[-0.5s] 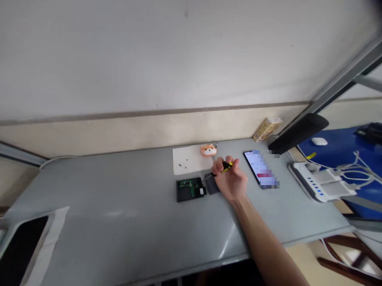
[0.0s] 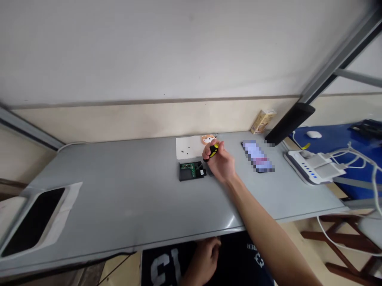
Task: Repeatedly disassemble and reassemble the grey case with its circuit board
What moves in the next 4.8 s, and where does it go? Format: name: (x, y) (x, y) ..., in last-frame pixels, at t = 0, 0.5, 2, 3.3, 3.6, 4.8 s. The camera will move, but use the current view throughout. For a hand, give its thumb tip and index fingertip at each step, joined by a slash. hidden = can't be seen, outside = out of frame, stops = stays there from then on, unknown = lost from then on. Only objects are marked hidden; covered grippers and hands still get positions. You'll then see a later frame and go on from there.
black and yellow screwdriver: (213, 150) (217, 149) (205, 143) (208, 144) (208, 145) (211, 144)
left hand: (224, 251)/(232, 249) (63, 220)/(67, 217) (196, 177)/(196, 172) stops
right hand: (221, 141)/(212, 147) (226, 139)/(220, 142) (209, 136)/(207, 141) (216, 131)/(207, 138) (213, 133)/(211, 139) (216, 133)/(211, 140)

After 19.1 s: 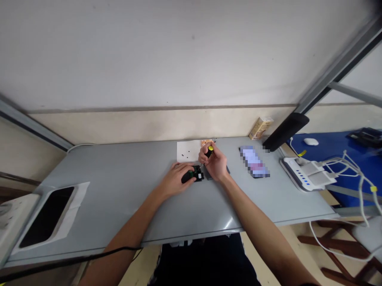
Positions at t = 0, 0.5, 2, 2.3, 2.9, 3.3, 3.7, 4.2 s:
black and yellow screwdriver: (209, 152) (209, 152) (208, 152) (207, 154) (214, 150) (225, 144) (228, 145) (196, 150)
left hand: (194, 178)/(195, 173) (194, 177)/(194, 173) (194, 178)/(195, 172) (194, 178)/(196, 172) (192, 172)/(192, 173) (190, 159)/(190, 160) (201, 154)/(201, 154) (183, 164)/(182, 169)
right hand: (211, 142)/(208, 153) (211, 142)/(208, 154) (210, 143)/(206, 155) (209, 144)/(205, 156) (216, 141)/(214, 150) (229, 137)/(225, 144) (232, 136)/(227, 144) (199, 141)/(197, 151)

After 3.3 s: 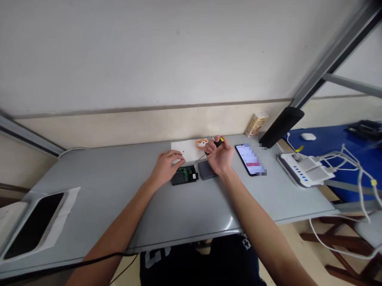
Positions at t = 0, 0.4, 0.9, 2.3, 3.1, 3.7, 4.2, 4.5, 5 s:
black and yellow screwdriver: (218, 143) (221, 143) (187, 150) (185, 151) (181, 149) (181, 145) (178, 148) (184, 147) (184, 146)
left hand: (184, 160)/(184, 161) (196, 154)/(196, 154) (176, 165)/(176, 171) (177, 166)/(173, 173) stops
right hand: (222, 136)/(218, 143) (225, 134)/(220, 143) (189, 140)/(188, 150) (187, 142)/(185, 152) (184, 140)/(183, 145) (188, 134)/(179, 141) (183, 137)/(181, 145) (190, 136)/(184, 143) (190, 135)/(183, 143)

